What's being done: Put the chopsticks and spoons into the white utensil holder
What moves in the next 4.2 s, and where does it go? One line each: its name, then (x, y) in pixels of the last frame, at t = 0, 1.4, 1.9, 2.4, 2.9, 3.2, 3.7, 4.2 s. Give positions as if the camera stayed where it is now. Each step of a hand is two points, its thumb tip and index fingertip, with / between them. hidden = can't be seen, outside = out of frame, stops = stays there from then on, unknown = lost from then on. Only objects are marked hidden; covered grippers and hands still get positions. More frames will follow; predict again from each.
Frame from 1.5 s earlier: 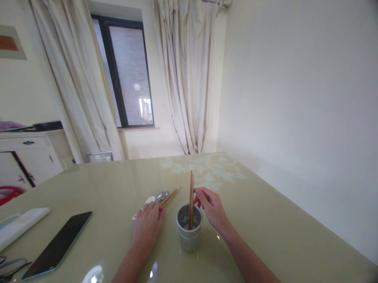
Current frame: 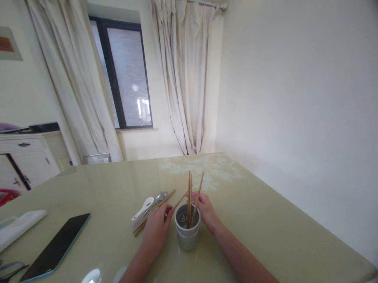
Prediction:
wooden chopstick: (179, 202) (196, 197) hidden hidden hidden hidden hidden hidden
wooden chopstick: (157, 210) (215, 184) (195, 199) (192, 198) hidden hidden hidden hidden
wooden chopstick: (156, 210) (156, 210) (156, 210) (183, 200) (212, 185) (201, 198) stops
wooden chopstick: (155, 210) (155, 210) (155, 210) (155, 210) (155, 210) (175, 196) (176, 205) (220, 186)
left hand: (172, 208)/(173, 213) (160, 206)/(162, 208) (155, 211)/(154, 213) (175, 209)/(178, 213) (157, 210)/(156, 212) (167, 205)/(169, 209) (168, 206)/(172, 206) (152, 208)/(154, 209)
right hand: (192, 190)/(188, 199) (220, 176)/(216, 180) (205, 182)/(199, 189) (189, 192)/(188, 199) (221, 176)/(218, 178) (202, 184)/(198, 189) (198, 186)/(195, 191) (231, 173)/(223, 171)

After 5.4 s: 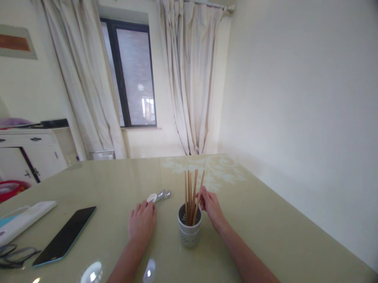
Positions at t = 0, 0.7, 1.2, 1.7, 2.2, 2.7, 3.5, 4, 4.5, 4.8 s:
white ceramic soup spoon: (151, 198) (151, 198) (151, 198) (151, 198) (151, 198) (151, 198) (151, 198) (143, 199) (147, 197) (153, 198)
round-bowled metal spoon: (163, 197) (176, 210) (231, 187) (199, 195) (193, 198) (191, 197) (195, 193) stops
oval metal teaspoon: (159, 197) (159, 197) (159, 197) (159, 197) (156, 195) (165, 202) (187, 203) (197, 202) (196, 202) (175, 197)
left hand: (152, 208)/(152, 210) (171, 213)/(174, 217) (154, 200)/(156, 200) (151, 206)/(151, 205) (147, 206)/(147, 205) (156, 207)/(157, 209) (173, 212)/(179, 203) (148, 205)/(146, 200) (144, 205)/(150, 202) (147, 200)/(152, 200)
right hand: (202, 185)/(195, 199) (189, 198)/(191, 200) (241, 173)/(240, 177) (211, 182)/(211, 184) (196, 193)/(197, 195) (198, 191)/(195, 192) (204, 197)/(199, 197) (210, 187)/(210, 186) (200, 193)/(200, 192) (196, 197)/(196, 192)

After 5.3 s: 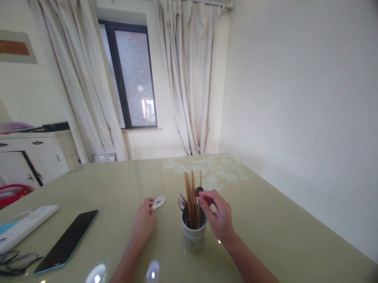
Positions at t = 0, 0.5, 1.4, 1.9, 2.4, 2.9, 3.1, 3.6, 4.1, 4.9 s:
white utensil holder: (194, 232) (194, 232) (194, 232) (196, 233) (194, 228) (187, 210) (192, 206) (227, 187) stops
white ceramic soup spoon: (158, 203) (189, 207) (213, 193) (195, 210) (225, 178) stops
left hand: (150, 208)/(154, 202) (177, 218)/(180, 207) (186, 219)/(179, 199) (191, 223)/(180, 197) (199, 238)/(194, 208) (190, 223)/(184, 203) (186, 223)/(182, 202) (185, 219)/(183, 210) (185, 211)/(180, 220) (187, 233)/(187, 239)
right hand: (201, 198)/(199, 196) (199, 208)/(193, 201) (222, 188)/(220, 187) (201, 203)/(197, 201) (204, 193)/(204, 189) (184, 219)/(193, 188) (188, 210)/(195, 187) (220, 183)/(232, 176) (201, 195)/(207, 181) (168, 242)/(166, 221)

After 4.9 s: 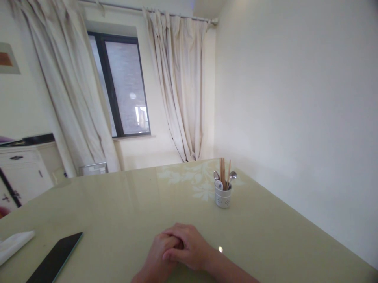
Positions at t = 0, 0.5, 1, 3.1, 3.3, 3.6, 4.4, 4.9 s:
white utensil holder: (223, 195) (223, 195) (223, 195) (191, 215) (182, 226) (179, 234) (182, 251) (181, 257)
round-bowled metal spoon: (232, 178) (232, 178) (232, 178) (232, 178) (232, 178) (232, 178) (196, 220) (192, 218)
bunch of wooden chopsticks: (223, 174) (223, 174) (223, 174) (223, 174) (223, 174) (223, 174) (223, 174) (179, 216)
left hand: (182, 249)/(183, 256) (181, 249)/(185, 254) (178, 249)/(187, 250) (186, 239)/(173, 207) (188, 246)/(180, 208) (187, 254)/(185, 222) outside/(190, 223) (176, 204)/(180, 196)
right hand: (161, 264)/(160, 238) (162, 262)/(160, 240) (162, 255)/(161, 238) (184, 217)/(196, 192) (174, 235)/(185, 199) (179, 234)/(179, 208) (191, 209)/(187, 213) (182, 218)/(186, 226)

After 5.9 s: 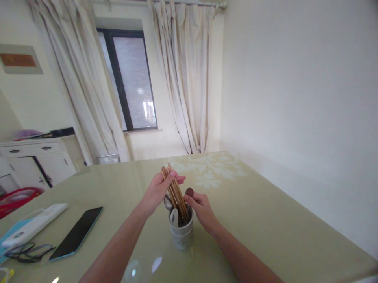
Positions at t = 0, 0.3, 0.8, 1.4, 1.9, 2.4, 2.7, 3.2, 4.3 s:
oval metal teaspoon: (169, 205) (169, 205) (169, 205) (169, 205) (169, 205) (169, 205) (169, 205) (169, 205) (175, 199)
bunch of wooden chopsticks: (176, 193) (142, 167) (140, 192) (145, 191) (148, 200) (154, 203) (153, 198) (154, 202) (156, 201)
left hand: (179, 170)/(179, 178) (129, 143)/(133, 142) (149, 188)/(147, 189) (142, 205)/(145, 205) (139, 208)/(142, 208) (157, 207)/(147, 198) (151, 201)/(147, 198) (154, 205)/(152, 197) (153, 207)/(156, 202)

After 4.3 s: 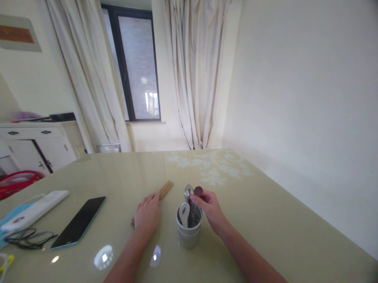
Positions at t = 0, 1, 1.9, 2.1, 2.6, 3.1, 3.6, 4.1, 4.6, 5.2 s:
round-bowled metal spoon: (197, 199) (197, 200) (200, 204) (200, 204) (200, 204) (200, 205) (202, 202) (198, 190) (186, 195) (155, 188)
oval metal teaspoon: (190, 198) (195, 198) (200, 179) (187, 188) (160, 176) (150, 189) (145, 188) (164, 187) stops
bunch of wooden chopsticks: (159, 195) (164, 193) (161, 206) stops
left hand: (157, 201)/(159, 196) (164, 201)/(169, 193) (168, 194)/(173, 184) (171, 195)/(176, 186) (153, 190)/(159, 189) (141, 202)/(146, 194) (154, 197)/(151, 197) (167, 202)/(168, 194) (173, 197)/(178, 191) (145, 196)/(150, 191)
right hand: (191, 196)/(195, 203) (198, 192)/(198, 191) (211, 179)/(213, 178) (198, 184)/(197, 184) (207, 183)/(193, 187) (197, 191)/(196, 198) (206, 182)/(205, 188) (209, 179)/(208, 179) (191, 188)/(191, 188) (201, 195)/(196, 201)

